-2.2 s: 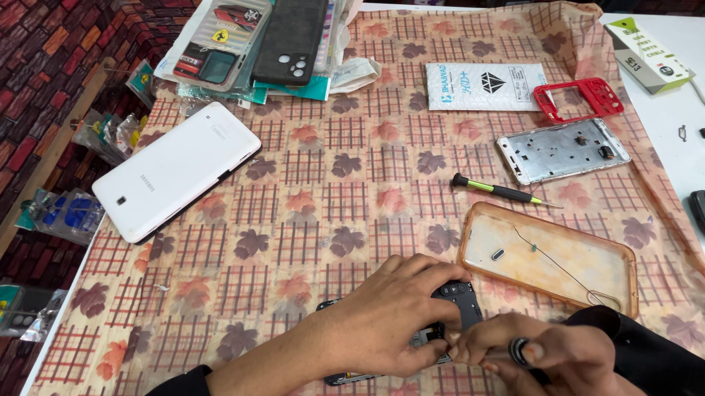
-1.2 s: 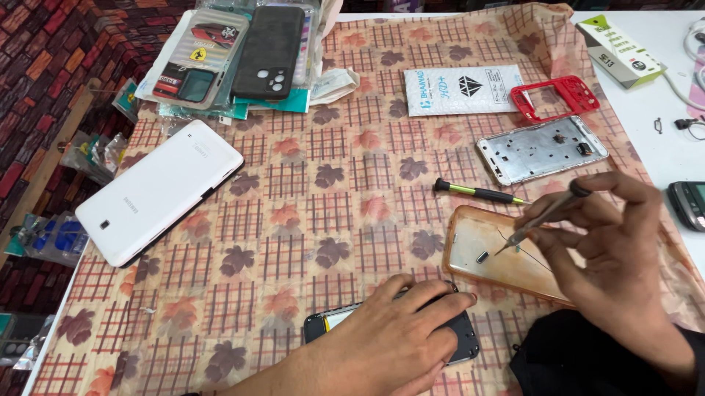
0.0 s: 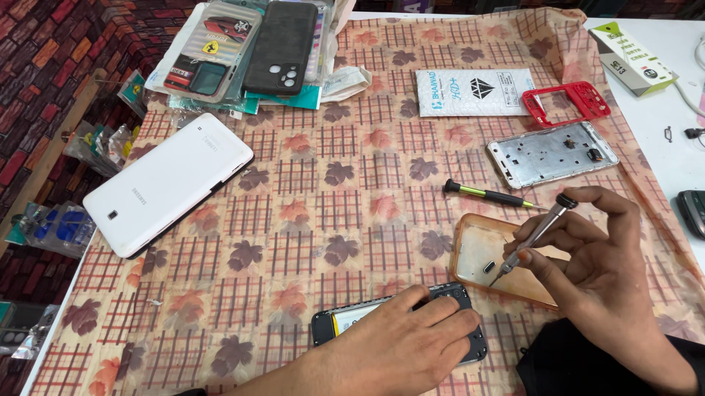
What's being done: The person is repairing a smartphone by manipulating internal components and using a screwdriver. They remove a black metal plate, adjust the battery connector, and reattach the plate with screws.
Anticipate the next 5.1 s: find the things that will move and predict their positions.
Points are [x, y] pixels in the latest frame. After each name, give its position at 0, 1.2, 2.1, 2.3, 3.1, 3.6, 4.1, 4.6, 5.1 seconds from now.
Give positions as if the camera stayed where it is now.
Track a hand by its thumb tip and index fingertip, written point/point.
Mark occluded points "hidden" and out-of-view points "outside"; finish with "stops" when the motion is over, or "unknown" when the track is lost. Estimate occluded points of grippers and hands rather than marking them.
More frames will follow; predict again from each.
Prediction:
silver precision screwdriver: [531, 239] [493, 356] [492, 362] [491, 367] [499, 375] [504, 381] [534, 312] [539, 308] [533, 297]
left hand: [447, 362]/[447, 341] [443, 352]/[429, 333] [442, 350]/[430, 332] [443, 351]/[431, 333] [437, 382]/[450, 337] [445, 364]/[445, 342] [455, 373]/[462, 334] [450, 374]/[456, 342] [453, 374]/[449, 351]
right hand: [531, 256]/[569, 201] [507, 351]/[524, 303] [526, 349]/[503, 336] [503, 366]/[486, 348] [498, 373]/[543, 356] [479, 376]/[473, 367] [530, 326]/[593, 277] [534, 319]/[597, 266] [534, 316]/[586, 259]

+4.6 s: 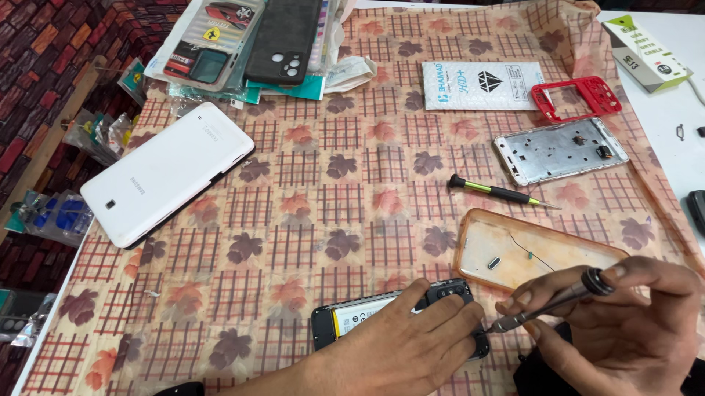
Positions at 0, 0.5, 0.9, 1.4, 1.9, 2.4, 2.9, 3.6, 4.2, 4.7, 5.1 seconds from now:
silver precision screwdriver: [542, 307] [536, 296] [531, 300] [532, 294] [498, 316] [517, 330] [502, 325] [503, 344] [521, 320] [496, 337] [486, 331]
left hand: [449, 372]/[456, 339] [453, 372]/[449, 348] [450, 369]/[449, 345] [456, 367]/[448, 347] [451, 369]/[444, 343] [450, 362]/[435, 341] [449, 364]/[432, 344] [446, 353]/[439, 333] [441, 348]/[441, 329] [437, 337]/[431, 324] [439, 338]/[434, 325]
right hand: [536, 318]/[604, 266] [536, 315]/[592, 258] [534, 317]/[587, 262] [535, 312]/[586, 259] [500, 337]/[535, 287] [507, 340]/[583, 305] [498, 344]/[544, 311] [512, 346]/[495, 330] [509, 327]/[579, 293] [497, 357]/[545, 321] [480, 349]/[531, 317]

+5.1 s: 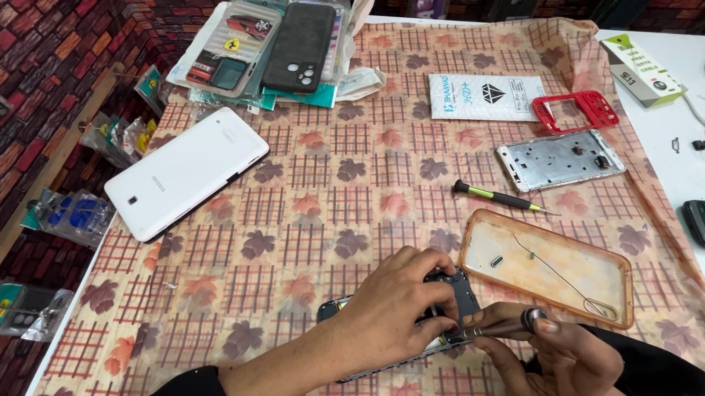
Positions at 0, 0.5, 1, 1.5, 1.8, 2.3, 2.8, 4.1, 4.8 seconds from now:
silver precision screwdriver: [492, 328] [486, 325] [488, 324] [492, 328] [482, 335] [494, 331] [497, 327] [519, 319] [531, 307]
left hand: [447, 334]/[443, 322] [447, 332]/[441, 320] [445, 331]/[442, 317] [437, 339]/[438, 327] [439, 341]/[441, 319] [437, 336]/[436, 328] [435, 340]/[438, 326] [437, 351]/[443, 326] [451, 347]/[454, 317]
right hand: [486, 346]/[536, 314] [478, 342]/[523, 307] [494, 335]/[531, 303] [477, 352]/[541, 322] [487, 351]/[528, 329] [483, 342]/[546, 307] [500, 341]/[529, 312] [518, 334]/[572, 296] [541, 315]/[595, 278]

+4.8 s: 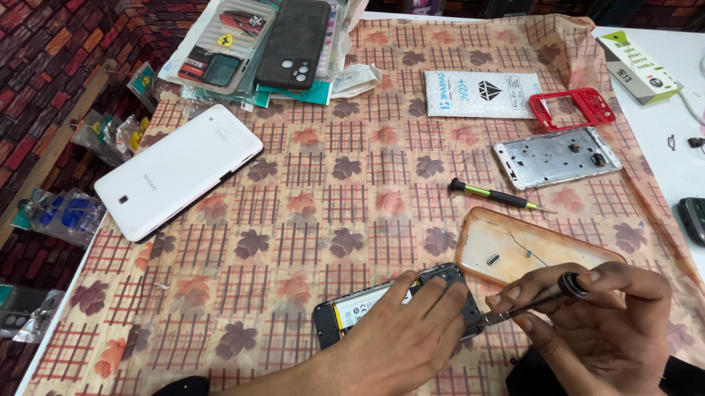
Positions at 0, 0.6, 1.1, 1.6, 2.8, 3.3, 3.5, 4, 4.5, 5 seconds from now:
silver precision screwdriver: [522, 306] [506, 306] [527, 279] [515, 279] [510, 294] [513, 293] [508, 296] [513, 291] [529, 284] [522, 283]
left hand: [443, 347]/[446, 316] [463, 267]/[466, 251] [455, 286]/[447, 254] [440, 360]/[438, 270] [457, 375]/[448, 283] [462, 377]/[441, 284] [463, 374]/[443, 284] [460, 390]/[450, 269] [469, 350]/[460, 278] [454, 320]/[451, 301]
right hand: [532, 313]/[586, 275] [511, 318]/[551, 278] [535, 288]/[592, 249] [524, 291]/[569, 252] [517, 307]/[547, 269] [502, 319]/[554, 270] [508, 313]/[551, 272] [505, 312]/[557, 266] [536, 298]/[594, 253] [529, 296]/[576, 254]

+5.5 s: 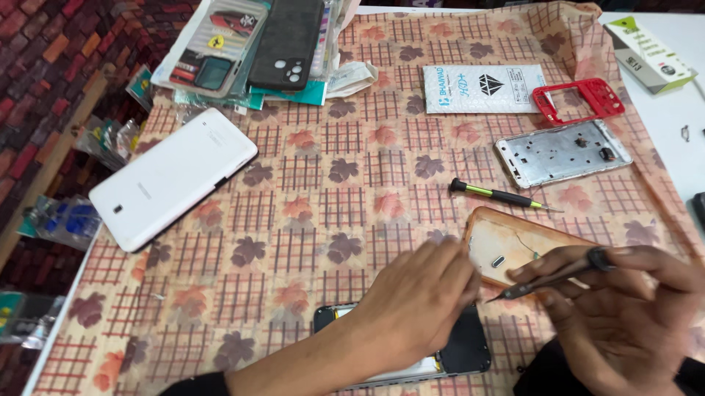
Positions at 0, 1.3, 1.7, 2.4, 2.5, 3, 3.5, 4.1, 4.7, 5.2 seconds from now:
silver precision screwdriver: [546, 279] [509, 300] [501, 308] [513, 304] [515, 304] [525, 304] [516, 298] [484, 280] [481, 275] [479, 276]
left hand: [458, 301]/[456, 292] [459, 382]/[440, 294] [460, 382]/[432, 308] [447, 349]/[434, 319] [448, 348]/[438, 311] [462, 372]/[452, 290] [461, 374]/[428, 290] [459, 373]/[437, 268] stops
right hand: [552, 293]/[621, 248] [495, 326]/[556, 291] [498, 328]/[539, 295] [500, 326]/[556, 289] [491, 325]/[573, 288] [520, 318]/[585, 277] [507, 316]/[575, 275] [474, 301]/[528, 262] [473, 295]/[526, 254] [467, 298]/[520, 257]

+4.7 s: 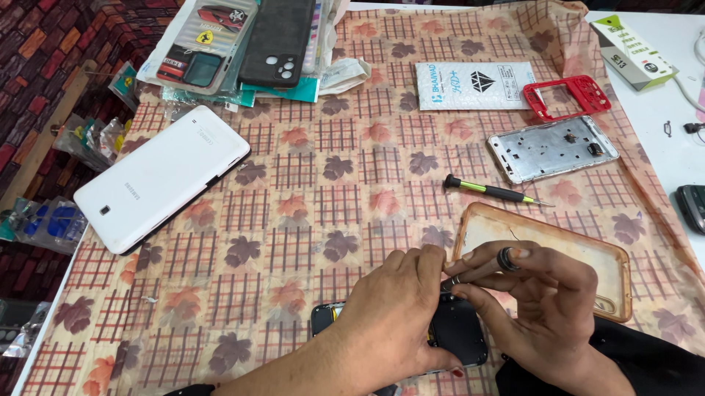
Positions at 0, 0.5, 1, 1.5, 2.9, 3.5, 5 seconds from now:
silver precision screwdriver: [475, 273] [472, 274] [469, 272] [453, 285] [464, 280] [479, 285] [551, 231]
left hand: [455, 372]/[434, 265] [454, 371]/[433, 268] [454, 371]/[440, 259] [432, 362]/[428, 248] [418, 296]/[418, 287] [414, 300]/[421, 282] [466, 271]/[459, 252]
right hand: [467, 292]/[519, 250] [461, 295]/[513, 254] [457, 298]/[507, 255] [442, 306]/[492, 266] [449, 302]/[505, 263] [480, 304]/[522, 269] [542, 249]/[546, 215]

